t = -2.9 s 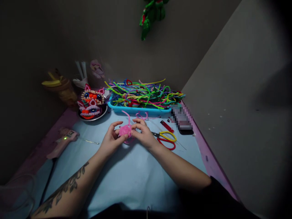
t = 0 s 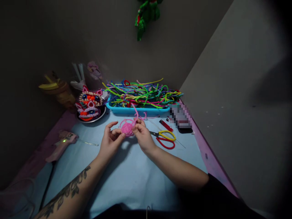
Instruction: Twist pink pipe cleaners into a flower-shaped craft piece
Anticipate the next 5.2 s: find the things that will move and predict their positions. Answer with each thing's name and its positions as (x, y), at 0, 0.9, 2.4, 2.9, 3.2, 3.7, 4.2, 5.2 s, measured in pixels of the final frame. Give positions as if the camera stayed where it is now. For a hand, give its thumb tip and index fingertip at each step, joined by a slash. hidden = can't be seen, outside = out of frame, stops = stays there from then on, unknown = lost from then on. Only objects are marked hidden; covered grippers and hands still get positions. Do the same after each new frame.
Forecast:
pink pipe cleaner flower: (128, 128) (125, 130) (125, 130) (122, 128) (124, 129) (123, 128) (121, 127) (124, 130)
right hand: (133, 126)/(133, 132) (130, 129)/(131, 134) (133, 125)/(134, 124) (131, 135)/(128, 124) (133, 133)/(128, 122) (130, 133)/(130, 121) (126, 155)/(120, 159) (131, 130)/(129, 131)

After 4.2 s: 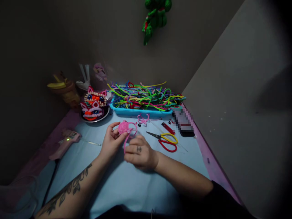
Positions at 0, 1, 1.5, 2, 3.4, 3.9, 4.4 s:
right hand: (130, 156)/(124, 160) (134, 131)/(132, 132) (133, 133)/(134, 135) (129, 139)/(128, 136) (130, 130)/(133, 134) (131, 130)/(134, 132) (133, 131)/(132, 132)

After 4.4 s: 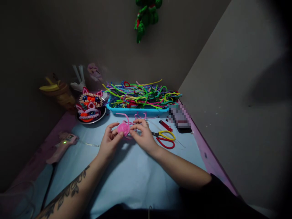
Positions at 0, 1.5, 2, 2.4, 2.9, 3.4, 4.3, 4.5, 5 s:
pink pipe cleaner flower: (124, 129) (123, 132) (122, 131) (123, 131) (123, 132) (123, 132) (127, 133) (127, 133) (129, 126)
left hand: (124, 132)/(119, 125) (126, 132)/(119, 127) (125, 131)/(118, 125) (125, 132)/(119, 125) (126, 133)/(119, 128) (127, 133)/(119, 128) (130, 135)/(122, 128) (131, 136)/(123, 127) (127, 133)/(120, 124)
right hand: (130, 131)/(129, 132) (132, 129)/(131, 128) (130, 132)/(129, 133) (129, 133)/(127, 136) (128, 137)/(128, 139) (129, 136)/(128, 139) (131, 129)/(133, 131) (130, 131)/(133, 133) (135, 122)/(135, 128)

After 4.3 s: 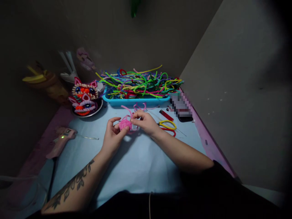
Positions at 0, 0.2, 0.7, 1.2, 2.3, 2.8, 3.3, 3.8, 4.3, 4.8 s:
pink pipe cleaner flower: (126, 125) (126, 125) (128, 118) (126, 120) (123, 123) (122, 122) (121, 122) (121, 122) (119, 121) (122, 123)
left hand: (130, 126)/(120, 120) (130, 127)/(122, 119) (126, 124)/(118, 116) (125, 125)/(115, 117) (127, 125)/(117, 116) (126, 123)/(117, 117) (125, 123)/(115, 116) (124, 123)/(116, 117) (124, 123)/(116, 117) (127, 126)/(119, 118)
right hand: (130, 120)/(132, 122) (129, 122)/(132, 124) (134, 113)/(135, 119) (132, 117)/(130, 122) (136, 116)/(132, 111) (134, 118)/(132, 119) (126, 129)/(125, 125) (127, 124)/(130, 114) (127, 141)/(125, 141) (129, 123)/(127, 125)

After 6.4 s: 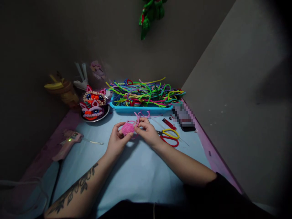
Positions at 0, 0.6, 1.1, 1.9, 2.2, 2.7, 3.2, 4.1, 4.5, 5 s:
left hand: (134, 133)/(125, 124) (131, 130)/(124, 123) (133, 132)/(126, 124) (133, 131)/(123, 122) (130, 129)/(122, 123) (130, 129)/(122, 123) (130, 129)/(121, 123) (129, 128)/(120, 124) (132, 130)/(124, 125) (135, 132)/(126, 125)
right hand: (133, 128)/(135, 130) (133, 129)/(135, 130) (133, 128)/(134, 130) (133, 128)/(136, 131) (141, 123)/(138, 120) (138, 126)/(133, 126) (137, 133)/(130, 122) (138, 126)/(139, 128) (133, 130)/(134, 127) (135, 127)/(137, 132)

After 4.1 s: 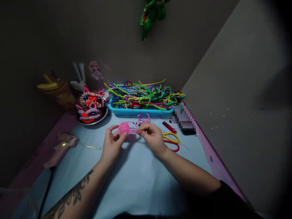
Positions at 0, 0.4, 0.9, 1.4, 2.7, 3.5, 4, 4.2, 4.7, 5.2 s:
pink pipe cleaner flower: (125, 129) (127, 131) (129, 132) (129, 132) (127, 134) (128, 131) (127, 132) (129, 132) (131, 136) (133, 129)
left hand: (128, 132)/(118, 127) (130, 134)/(122, 128) (133, 136)/(124, 128) (133, 135)/(123, 127) (130, 135)/(122, 127) (134, 138)/(123, 126) (131, 135)/(123, 125) (132, 136)/(124, 126) (134, 139)/(127, 126) (133, 137)/(124, 127)
right hand: (137, 130)/(138, 132) (132, 133)/(133, 131) (134, 131)/(136, 135) (134, 130)/(138, 132) (133, 134)/(137, 135) (134, 130)/(137, 135) (132, 133)/(135, 135) (134, 131)/(136, 132) (133, 131)/(134, 132) (137, 126)/(139, 130)

